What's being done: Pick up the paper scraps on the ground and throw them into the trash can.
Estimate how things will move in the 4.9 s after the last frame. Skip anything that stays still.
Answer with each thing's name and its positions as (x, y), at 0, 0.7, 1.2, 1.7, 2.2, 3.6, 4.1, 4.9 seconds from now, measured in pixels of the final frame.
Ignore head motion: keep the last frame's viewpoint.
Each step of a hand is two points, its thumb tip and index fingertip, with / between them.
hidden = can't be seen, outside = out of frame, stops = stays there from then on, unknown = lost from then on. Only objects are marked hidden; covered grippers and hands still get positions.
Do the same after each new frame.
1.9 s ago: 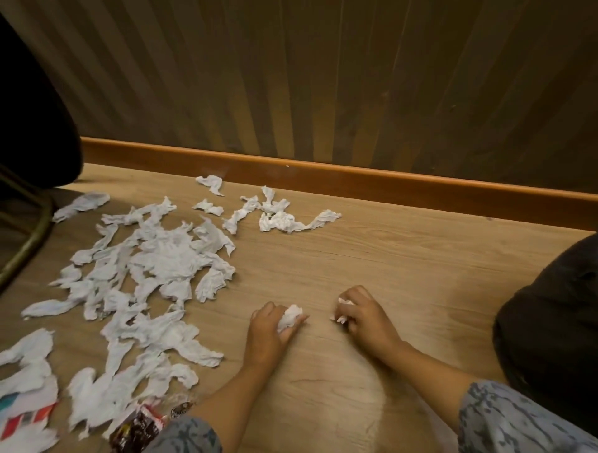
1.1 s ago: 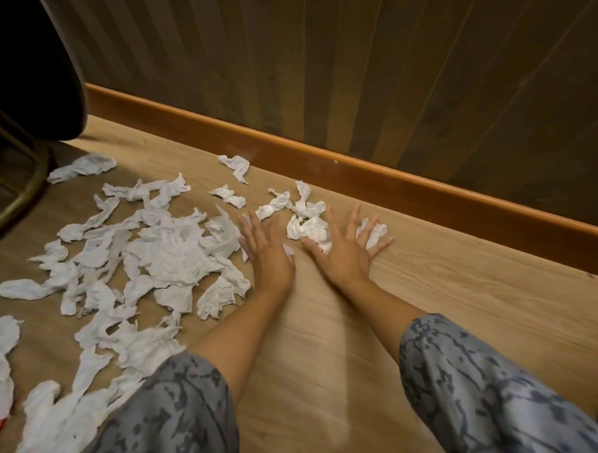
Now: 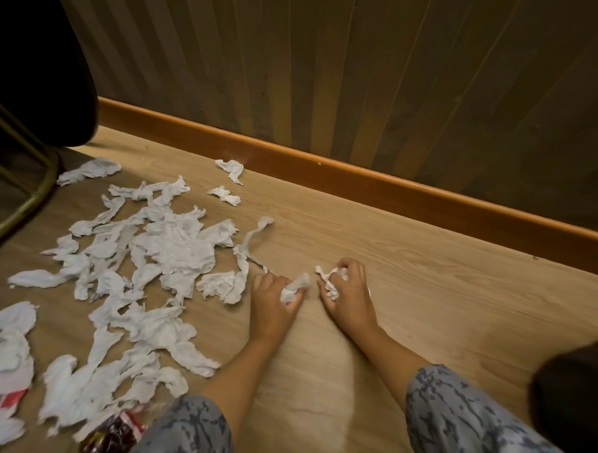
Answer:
white tissue wad: (293, 288) (302, 328) (319, 322) (299, 348) (410, 255) hidden hidden hidden
white tissue wad: (331, 282) (404, 353) (386, 345) (371, 339) (579, 251) hidden hidden hidden
dark red clear plastic wrapper: (114, 433) (114, 433) (114, 433) (114, 433) (114, 433) (114, 433) (114, 433) (117, 450)
left hand: (302, 287)/(290, 289) (305, 337)/(307, 317) (324, 328)/(320, 299) (320, 353)/(294, 347) (476, 286)/(433, 251) outside (153, 306)/(154, 271) outside
right hand: (321, 285)/(329, 285) (396, 354)/(398, 352) (373, 335)/(381, 344) (350, 334)/(370, 343) (518, 231)/(523, 247) outside (198, 298)/(191, 230) outside

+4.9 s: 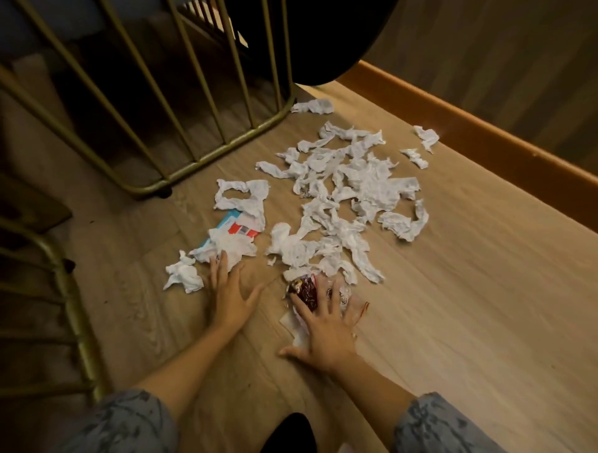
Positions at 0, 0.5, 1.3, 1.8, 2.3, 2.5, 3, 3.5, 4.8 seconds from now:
dark red clear plastic wrapper: (308, 292) (349, 309) (350, 260) (365, 288) (404, 311) (410, 315) hidden hidden hidden
white tissue scraps: hidden (276, 282) (295, 269) (267, 265) (288, 306) (270, 293) (278, 276) (280, 288) outside
bunch of white tissue scraps: (308, 250) (308, 250) (331, 253) (342, 287) (352, 309) (361, 304) (322, 250) (324, 291) hidden
left hand: (262, 283)/(243, 263) (289, 292)/(289, 285) (295, 270)/(297, 261) (272, 259)/(264, 251) (299, 308)/(295, 305) (274, 295)/(266, 304) (284, 279)/(288, 271) (294, 292)/(287, 293) outside
right hand: (275, 351)/(290, 291) (336, 311)/(347, 302) (313, 289)/(328, 271) (353, 296)/(350, 264) (336, 326)/(355, 309) (356, 310)/(362, 304) (327, 239)/(320, 233) (312, 305)/(319, 282) outside

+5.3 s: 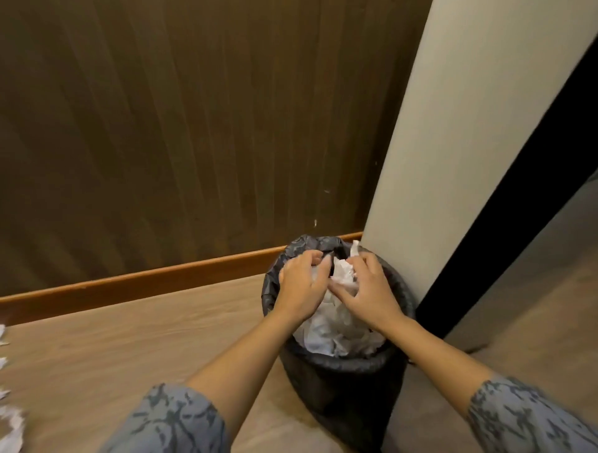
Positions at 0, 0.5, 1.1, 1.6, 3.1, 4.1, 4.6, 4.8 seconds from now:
bunch of white tissue scraps: (345, 271) (308, 263) hidden hidden hidden hidden hidden hidden
left hand: (329, 257)/(326, 255) (195, 268)/(197, 256) outside outside outside outside outside outside
right hand: (326, 280)/(341, 266) (216, 248)/(213, 254) outside outside outside outside outside outside

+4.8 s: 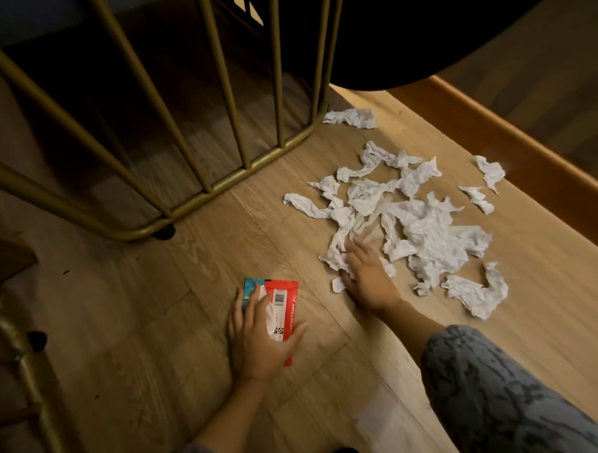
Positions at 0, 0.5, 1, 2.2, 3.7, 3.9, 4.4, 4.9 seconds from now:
red and blue packet: (274, 311) (315, 304) (516, 298) hidden hidden hidden hidden hidden
white tissue strips: (342, 262) (368, 297) outside hidden hidden hidden hidden hidden
white tissue wad: hidden hidden hidden hidden (391, 195) (386, 187) (400, 230) (394, 224)
large white tissue clump: (433, 238) (433, 238) (433, 238) (433, 238) (433, 238) (427, 242) (426, 247) (419, 252)
left hand: (304, 323)/(267, 294) (328, 323)/(320, 293) (508, 334)/(536, 290) unknown
right hand: (341, 271)/(343, 257) (368, 308)/(376, 306) outside/(596, 325) unknown

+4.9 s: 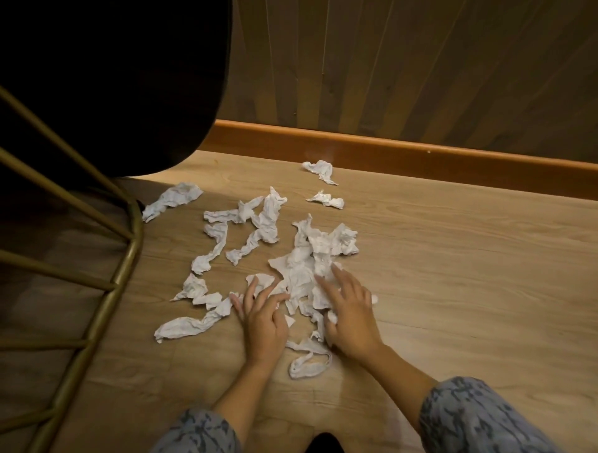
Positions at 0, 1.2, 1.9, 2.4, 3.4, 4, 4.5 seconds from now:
white tissue wad: (271, 297) (305, 300) (286, 329) (336, 266) outside outside hidden
large white tissue clump: (316, 280) (358, 295) (368, 339) (398, 264) outside outside hidden
left hand: (277, 307)/(291, 299) (306, 305)/(302, 300) (310, 334)/(288, 327) (347, 265)/(343, 252) outside outside (540, 182)/(549, 176)
right hand: (327, 316)/(318, 277) (366, 306)/(359, 288) (355, 339)/(364, 338) (388, 260)/(381, 249) outside outside outside

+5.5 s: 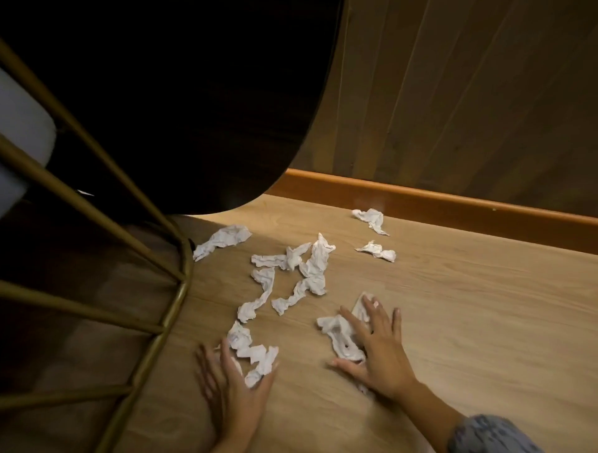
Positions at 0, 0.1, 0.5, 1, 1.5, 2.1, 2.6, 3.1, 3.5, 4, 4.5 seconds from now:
twisted white tissue scraps: (250, 355) (259, 342) (253, 338) (268, 292) (245, 325) (277, 292) (301, 267) (302, 278) (315, 308) (444, 222) outside
crumpled white tissue scraps: (346, 334) (339, 341) (369, 316) (308, 279) (321, 325) (354, 293) (362, 275) (365, 236) (379, 295) (517, 241) outside
left hand: (277, 361)/(235, 338) (272, 347)/(251, 314) (266, 317)/(258, 337) (279, 291)/(267, 300) (252, 312)/(253, 306) (230, 250)/(219, 230) (316, 270)/(295, 273) (309, 277)/(312, 270) (336, 300)/(324, 296) (473, 226)/(476, 213) outside
right hand: (329, 359)/(338, 309) (337, 353)/(337, 329) (372, 319)/(374, 319) (303, 280)/(303, 270) (329, 328)/(321, 318) (359, 299)/(356, 297) (343, 289)/(357, 271) (361, 235)/(359, 211) (372, 292)/(375, 288) (505, 249)/(509, 221) outside

